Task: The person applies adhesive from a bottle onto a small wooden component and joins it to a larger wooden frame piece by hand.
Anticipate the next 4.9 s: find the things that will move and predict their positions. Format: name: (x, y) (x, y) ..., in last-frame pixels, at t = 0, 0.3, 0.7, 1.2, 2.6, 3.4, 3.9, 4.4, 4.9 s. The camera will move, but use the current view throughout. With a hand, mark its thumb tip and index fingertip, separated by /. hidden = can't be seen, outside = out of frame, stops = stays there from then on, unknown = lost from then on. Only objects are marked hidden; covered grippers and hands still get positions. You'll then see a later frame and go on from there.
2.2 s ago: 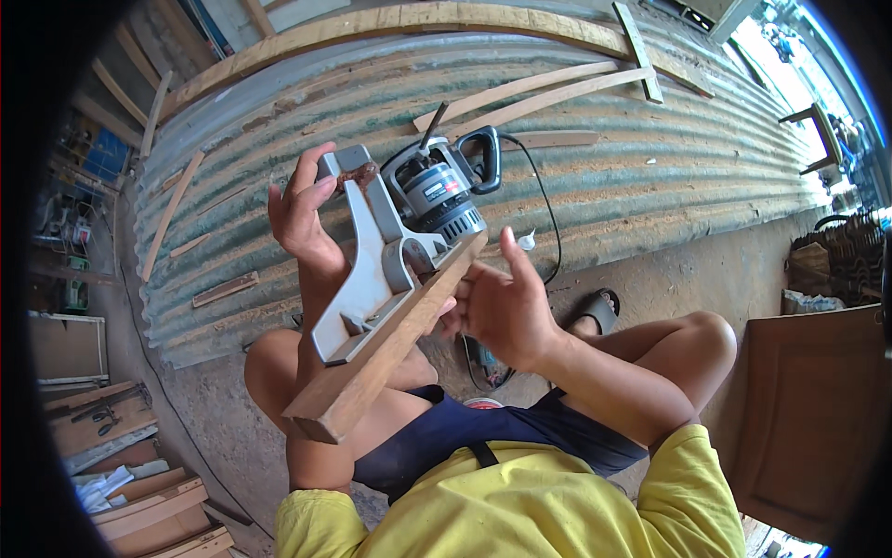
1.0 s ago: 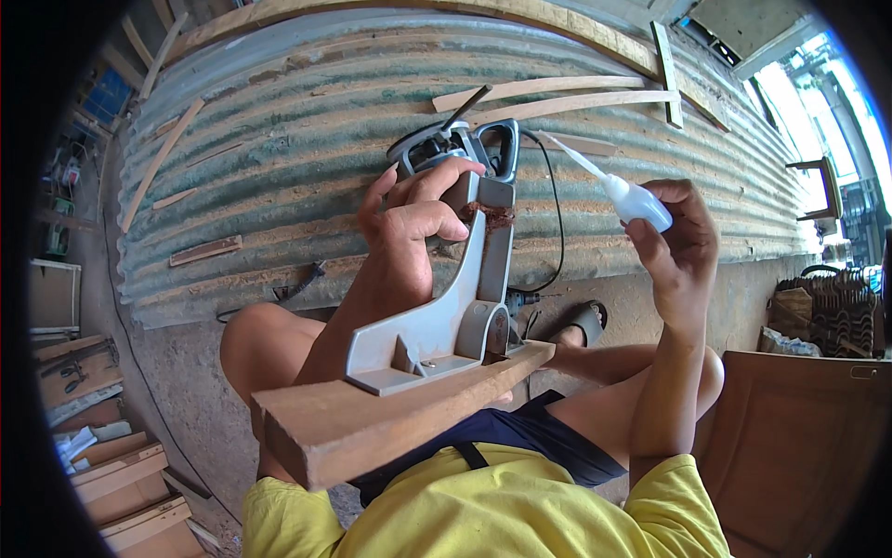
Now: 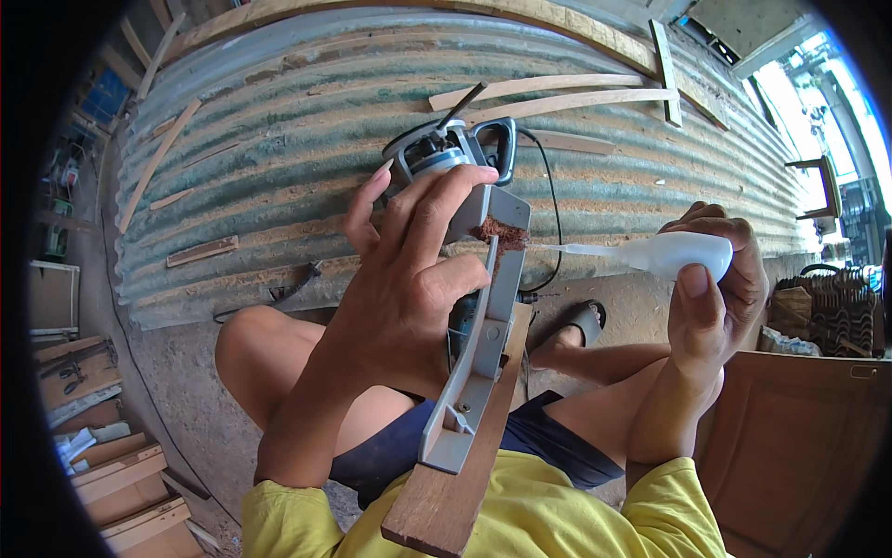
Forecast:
grey metal router guide with wooden strip: (485, 356) (486, 357) (487, 357) (485, 356) (487, 357) (471, 354) (452, 351) (450, 338) (464, 335)
small white glue bottle: (676, 255) (671, 253) (668, 253) (669, 251) (656, 255) (685, 216) (641, 178) (529, 239) (526, 243)
left hand: (500, 317)/(457, 296) (504, 307)/(451, 299) (499, 320)/(459, 300) (495, 329)/(470, 290) (499, 335)/(470, 292) (489, 304)/(458, 278) (449, 233)/(422, 250) (448, 220)/(422, 232) (474, 245)/(444, 248)
right hand: (687, 269)/(679, 234) (679, 268)/(675, 235) (672, 265)/(671, 235) (673, 265)/(673, 234) (656, 269)/(660, 237) (711, 231)/(696, 200) (638, 192)/(654, 182) (526, 244)/(533, 231) (523, 250)/(529, 237)

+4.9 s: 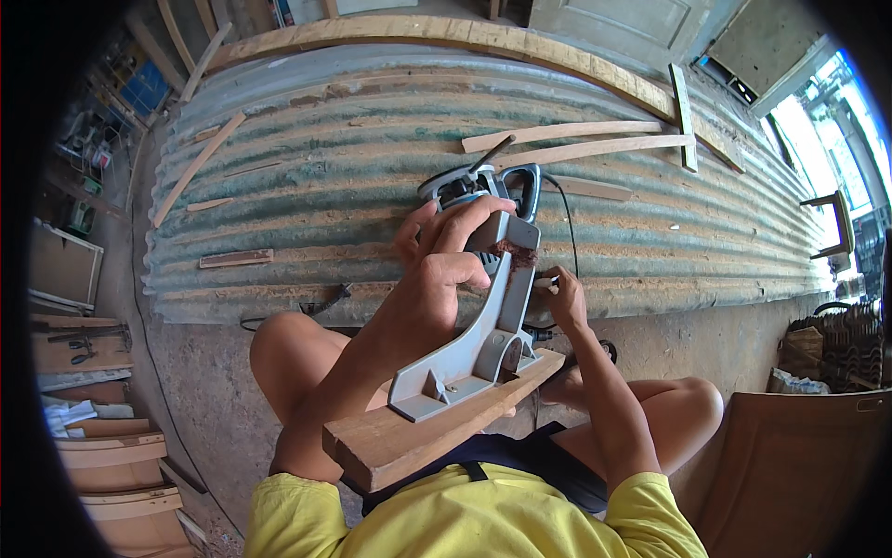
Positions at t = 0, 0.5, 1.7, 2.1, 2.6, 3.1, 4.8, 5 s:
grey metal router guide with wooden strip: (485, 356) (473, 351) (519, 355) (535, 358) (553, 378) (550, 383) (579, 321) (509, 341)
left hand: (501, 280)/(475, 280) (476, 247)/(457, 255) (521, 351)/(520, 275) (535, 360)/(523, 296) (482, 276)/(492, 250) (484, 275)/(492, 257) (532, 357)/(477, 191) (513, 315)/(508, 218)
right hand: (543, 290)/(550, 277) (549, 293)/(554, 278) (561, 319)/(538, 262) (537, 288)/(504, 301) (539, 313)/(499, 320) (534, 321)/(498, 326) (565, 278)/(504, 300) (531, 290)/(500, 299)

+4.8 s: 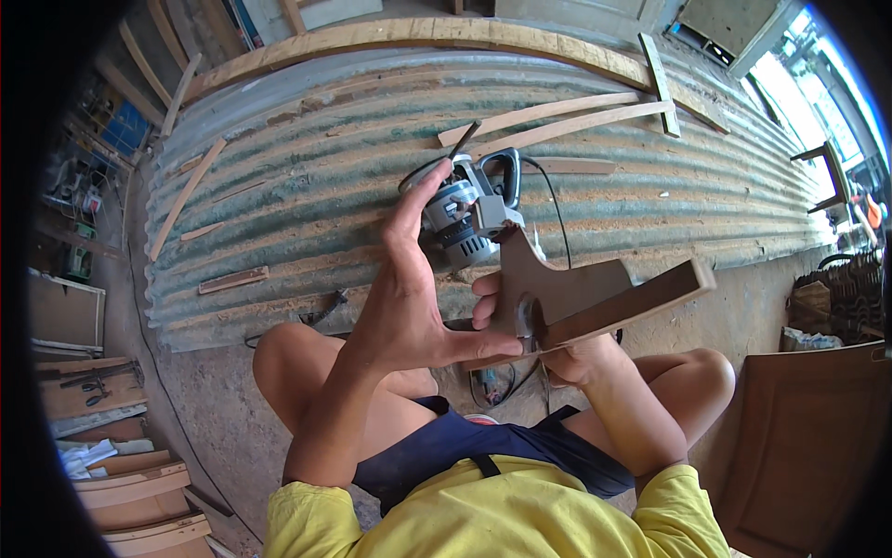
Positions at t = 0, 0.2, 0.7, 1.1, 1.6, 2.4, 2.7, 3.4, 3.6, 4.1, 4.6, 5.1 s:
grey metal router guide with wooden strip: (557, 293) (493, 323) (474, 364) (434, 344) (393, 308) (415, 272) (406, 253) (461, 262) (517, 276) (488, 366) (498, 385) (500, 402)
left hand: (514, 336)/(431, 179) (496, 298)/(471, 201) (483, 310)/(449, 244) (359, 288)/(373, 178) (338, 295)/(380, 152) (276, 325)/(406, 114) (287, 316)/(407, 124) (399, 330)/(439, 129) (522, 340)/(464, 152) (502, 318)/(475, 291) (499, 376)/(477, 337) (499, 394)/(476, 356)
right hand: (539, 252)/(483, 284) (507, 269)/(481, 284) (477, 394)/(508, 289) (753, 286)/(740, 291) (593, 457)/(592, 450) (776, 441)/(753, 386) (709, 400)/(693, 385) (650, 400)/(667, 392) (622, 375)/(632, 364) (623, 384)/(628, 376) (651, 382)/(654, 377) (696, 268)/(699, 257)

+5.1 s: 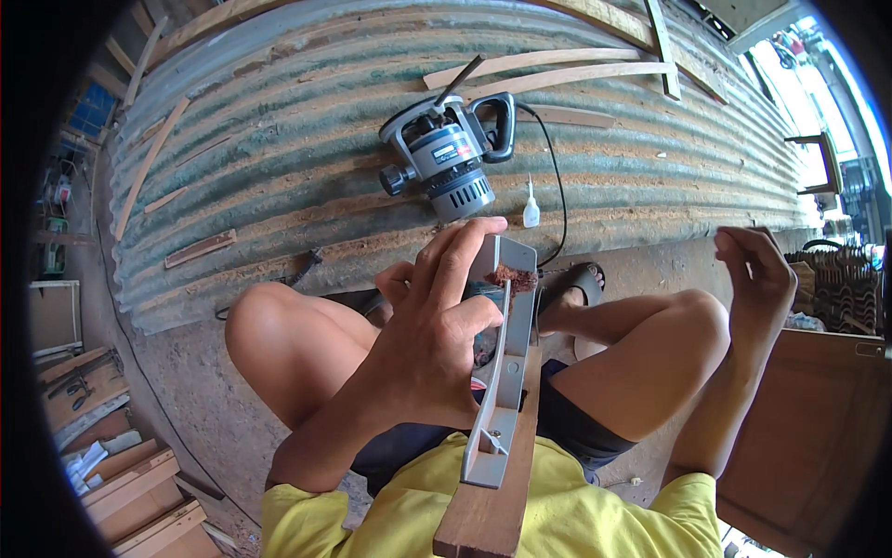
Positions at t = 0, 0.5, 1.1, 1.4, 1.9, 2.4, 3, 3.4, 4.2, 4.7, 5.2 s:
grey metal router guide with wooden strip: (510, 384) (525, 367) (548, 374) (551, 373) (557, 372) (556, 373) (555, 376) (555, 377) (541, 369) stops
left hand: (507, 374)/(481, 330) (529, 373)/(491, 275) (556, 371)/(527, 279) (558, 368)/(533, 281) (563, 373)/(540, 284) (566, 376)/(541, 285) (556, 370)/(526, 300) (545, 363)/(509, 327) (536, 342)/(515, 286) (551, 370)/(524, 281) (547, 373)/(517, 281)
right hand: (718, 242)/(722, 231) (589, 243)/(588, 230) (567, 270)/(555, 246) (564, 273)/(556, 248) (570, 279)/(565, 255) (579, 275)/(567, 250) (576, 280)/(564, 252) (576, 282)/(559, 252) (591, 294)/(562, 257) (590, 296)/(543, 255) (586, 287)/(541, 249)

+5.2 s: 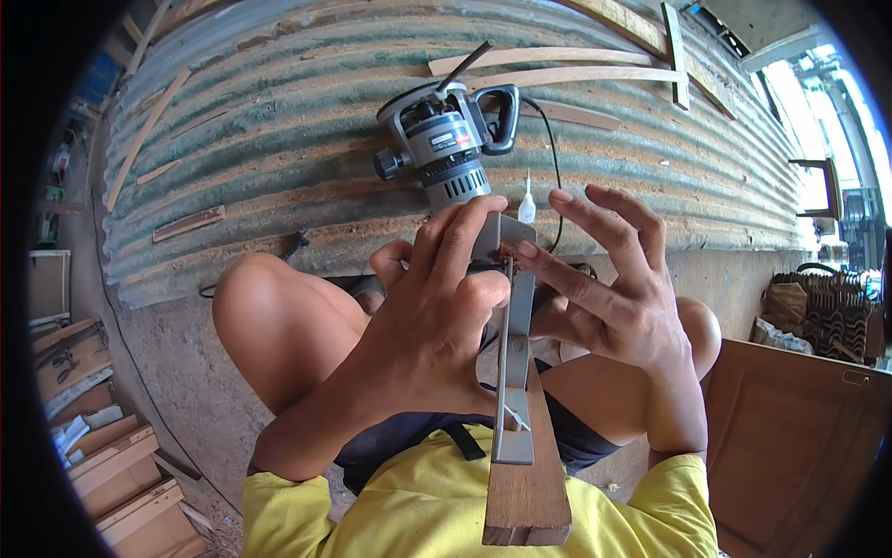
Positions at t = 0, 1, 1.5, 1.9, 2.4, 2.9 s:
grey metal router guide with wooden strip: (519, 374) (511, 361) (515, 360) (515, 339) (461, 350) (475, 373)
left hand: (530, 377)/(505, 279) (519, 370)/(493, 284) (517, 371)/(497, 285) (511, 381)/(491, 266) (469, 366)/(432, 269) (486, 379)/(442, 302)
right hand: (578, 290)/(533, 247) (601, 349)/(603, 352) (671, 341)/(671, 343) (714, 251)/(712, 254) (512, 229)/(499, 213) (494, 267)/(477, 243)

